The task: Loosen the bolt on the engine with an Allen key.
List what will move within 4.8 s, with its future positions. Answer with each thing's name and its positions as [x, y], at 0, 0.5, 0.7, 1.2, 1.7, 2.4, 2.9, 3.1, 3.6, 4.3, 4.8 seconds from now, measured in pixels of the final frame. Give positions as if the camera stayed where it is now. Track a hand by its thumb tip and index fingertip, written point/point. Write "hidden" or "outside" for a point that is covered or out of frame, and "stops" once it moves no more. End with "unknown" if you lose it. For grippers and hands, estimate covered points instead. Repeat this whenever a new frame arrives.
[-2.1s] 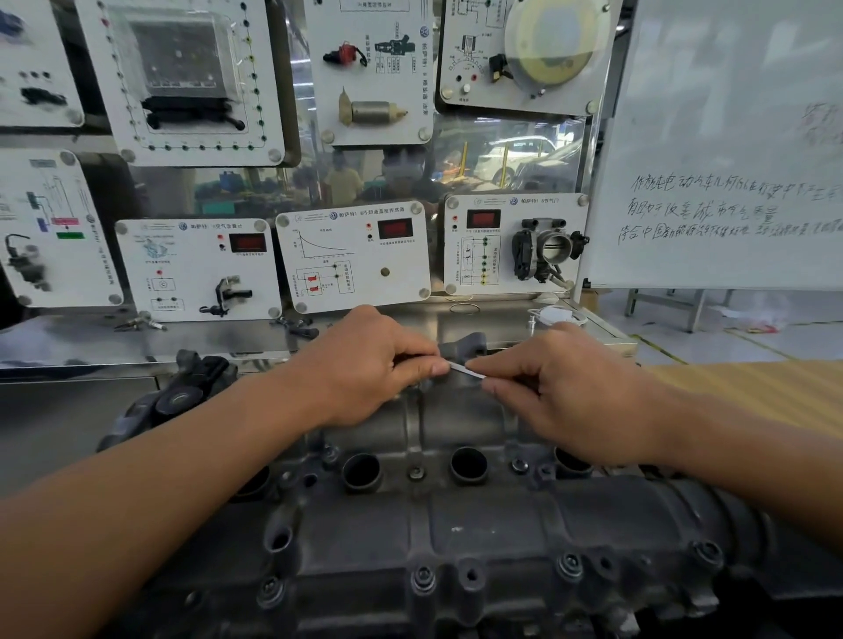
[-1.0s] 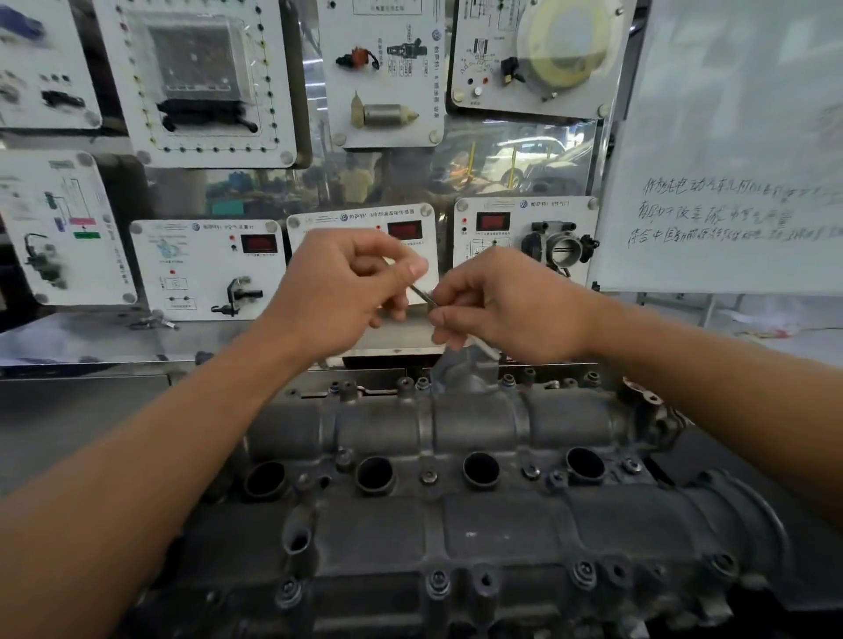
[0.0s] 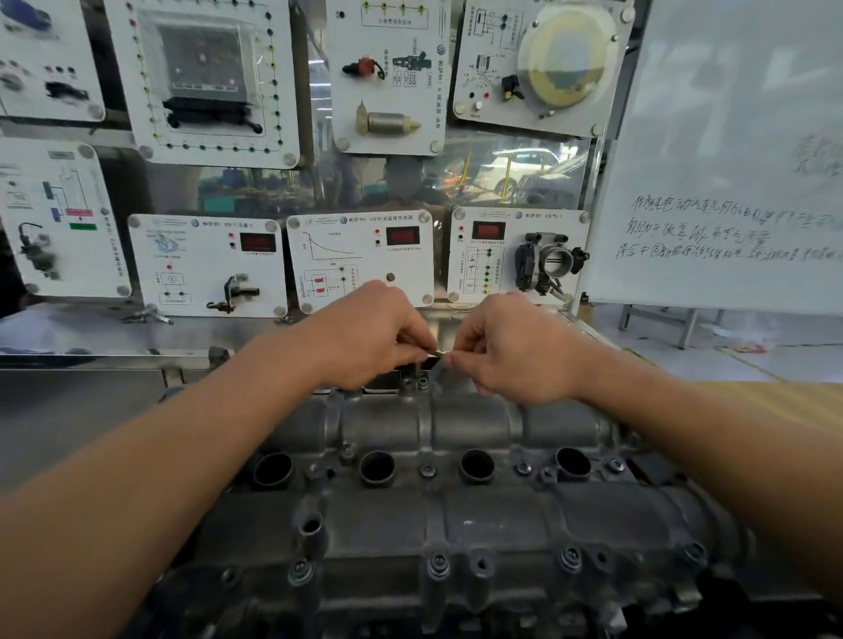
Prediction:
silver Allen key: [440, 354] [439, 364] [434, 367] [439, 364] [449, 360] [472, 357] [468, 358] [456, 393] [446, 396] [466, 352] [566, 388]
left hand: [426, 356]/[440, 348] [432, 359]/[447, 358] [426, 363]/[437, 363] [439, 366]/[419, 375] [446, 355]/[418, 373] [443, 354]/[423, 375] [428, 342]/[435, 352] [433, 364]/[446, 372] [427, 360]/[434, 375] [422, 363]/[407, 377] [529, 354]/[528, 367]
right hand: [440, 351]/[467, 379] [448, 366]/[460, 395] [442, 377]/[457, 396] [432, 367]/[453, 392] [450, 365]/[456, 368] [496, 358]/[518, 367] [491, 372]/[499, 388] [468, 411]/[494, 440] [447, 413]/[458, 427] [505, 339]/[499, 346] [594, 414]/[621, 445]

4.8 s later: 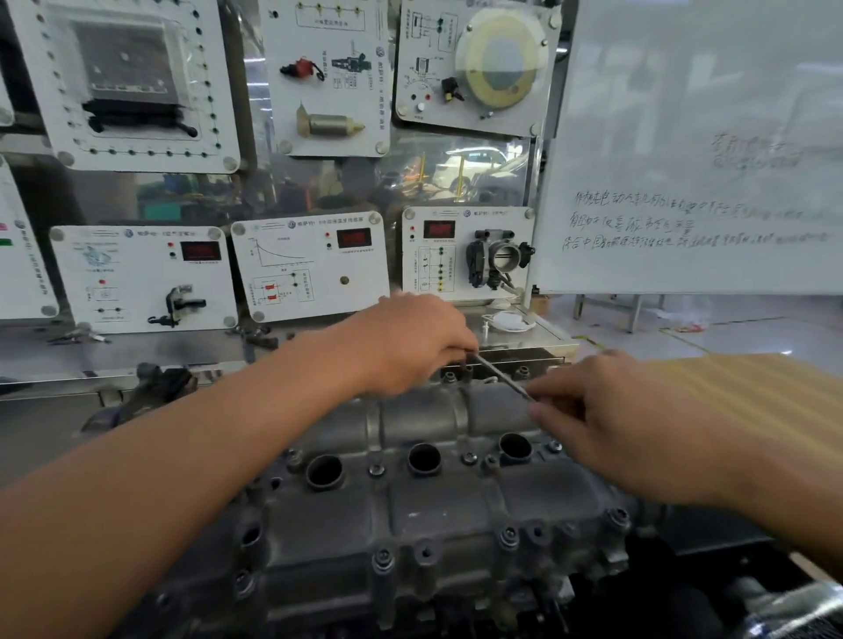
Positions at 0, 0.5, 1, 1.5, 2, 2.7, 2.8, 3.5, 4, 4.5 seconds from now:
silver Allen key: [503, 377] [484, 384] [460, 392] [478, 394] [484, 383] [469, 360] [471, 358] [450, 342] [452, 341] [457, 337]
left hand: [469, 347]/[471, 360] [452, 350]/[458, 364] [439, 350]/[436, 372] [441, 351]/[451, 370] [446, 354]/[449, 371] [467, 365]/[456, 370] [469, 356]/[453, 367] [466, 354]/[435, 367] [466, 351]/[439, 366] [464, 348]/[445, 362]
right hand: [527, 399]/[552, 426] [502, 398]/[540, 435] [460, 413]/[475, 437] [497, 421]/[480, 440] [494, 391]/[504, 409] [474, 370]/[475, 369] [476, 361]/[477, 360] [444, 324]/[440, 327] [450, 331]/[455, 338] [455, 331]/[463, 339]

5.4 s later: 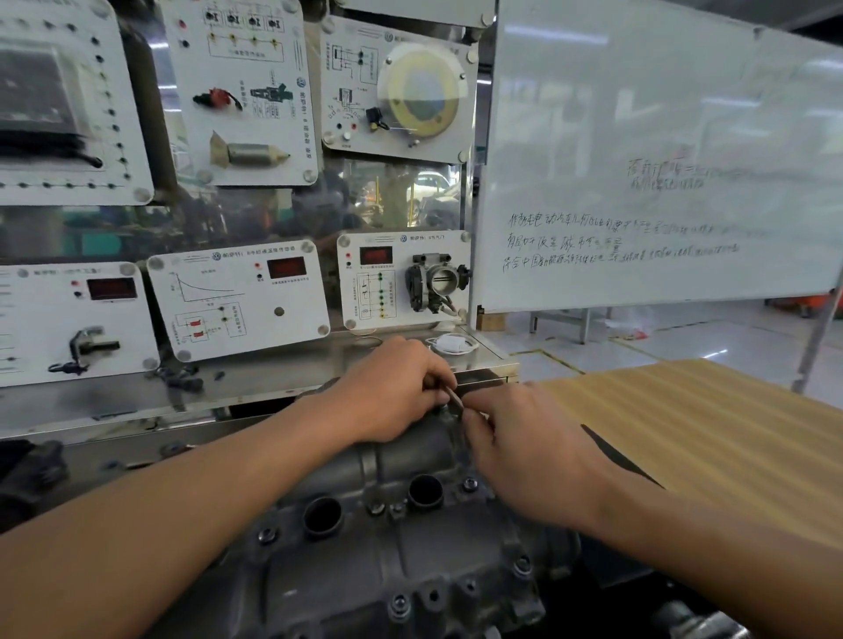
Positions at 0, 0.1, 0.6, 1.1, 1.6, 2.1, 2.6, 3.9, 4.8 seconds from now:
silver Allen key: [454, 398] [458, 400] [462, 397] [469, 396] [467, 395] [477, 382] [442, 365] hidden hidden
left hand: [447, 393]/[459, 390] [447, 393]/[463, 389] [452, 390]/[457, 393] [437, 386]/[431, 388] [443, 387]/[433, 393] [442, 385]/[432, 395] [460, 392]/[443, 401] [426, 401]/[406, 415] [443, 403]/[431, 423]
right hand: [464, 406]/[484, 446] [464, 410]/[484, 447] [471, 412]/[482, 423] [470, 398]/[503, 416] [474, 403]/[497, 415] [491, 384]/[485, 386] [434, 347]/[427, 339] [423, 391]/[402, 391] [458, 385]/[444, 385]

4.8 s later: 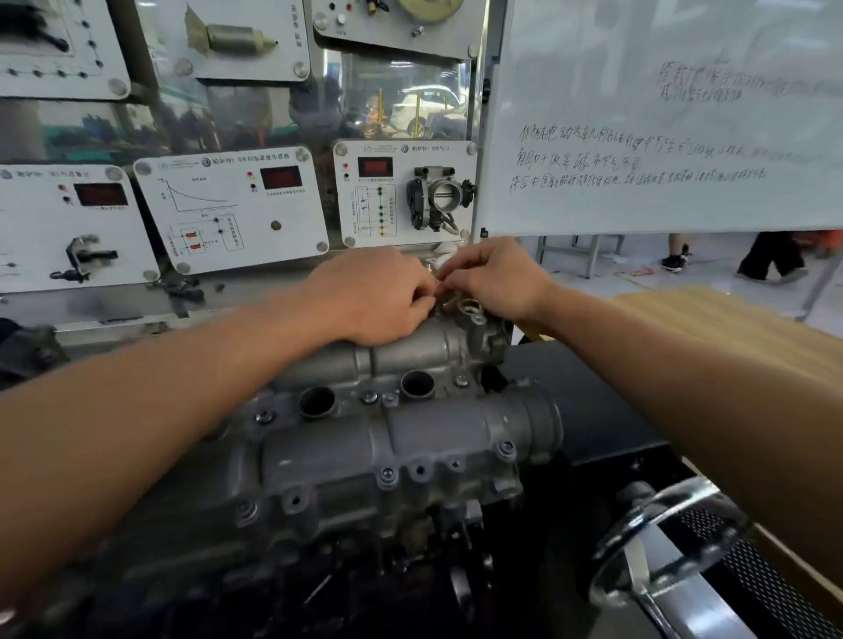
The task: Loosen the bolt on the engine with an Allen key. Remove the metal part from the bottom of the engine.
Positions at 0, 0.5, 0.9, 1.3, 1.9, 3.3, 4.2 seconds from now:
left hand: [435, 298]/[423, 317] [426, 434]/[428, 429] outside outside outside outside outside
right hand: [453, 286]/[439, 285] [439, 417]/[395, 408] outside/[302, 638] outside outside outside outside

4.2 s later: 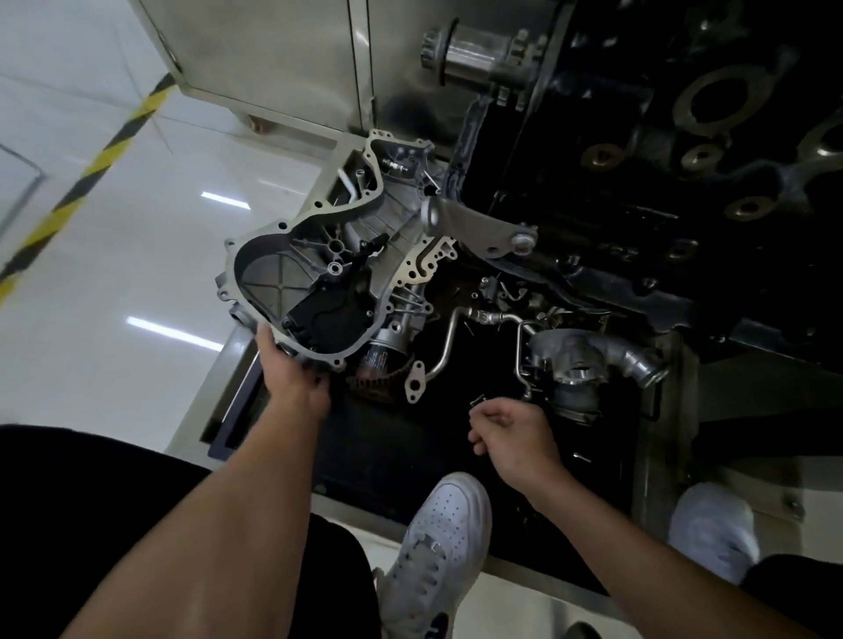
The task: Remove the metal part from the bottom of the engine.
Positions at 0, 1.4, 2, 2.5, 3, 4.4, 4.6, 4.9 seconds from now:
aluminium timing cover with brown oil filter: [340, 264] hidden hidden [352, 141] [345, 152] hidden [333, 283] [336, 281]
turbocharger with attached pipes and hose: [574, 356] [574, 356] [574, 356] [574, 356] [574, 356] [574, 356] [601, 369] [651, 373]
right hand: [475, 415]/[467, 417] [436, 462]/[428, 464] [488, 464]/[479, 471] [447, 404]/[435, 407] [418, 324]/[420, 263] [531, 467]/[536, 497] [578, 458]/[586, 488] [675, 468]/[671, 482]

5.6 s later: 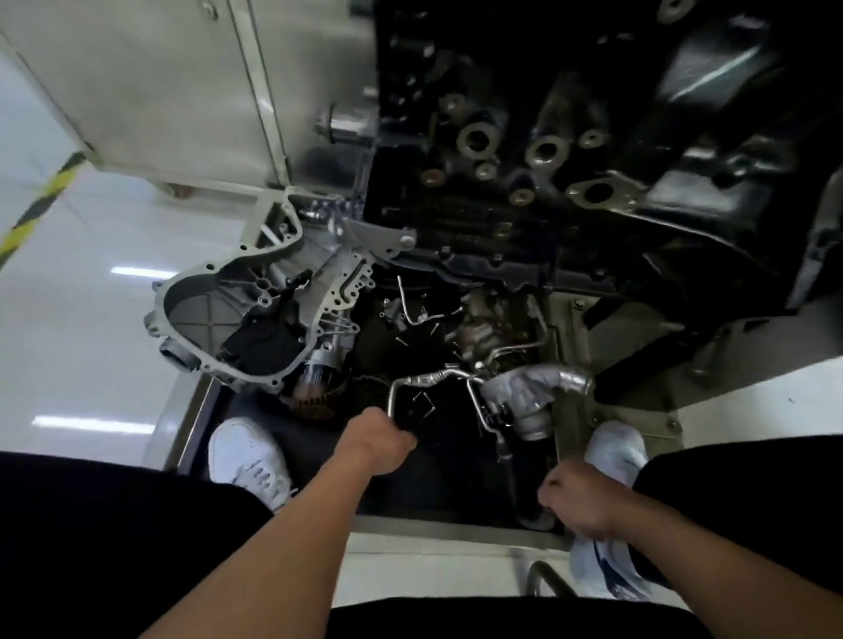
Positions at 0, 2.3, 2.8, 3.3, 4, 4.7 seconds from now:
aluminium timing cover with brown oil filter: [273, 304] hidden [365, 365] stops

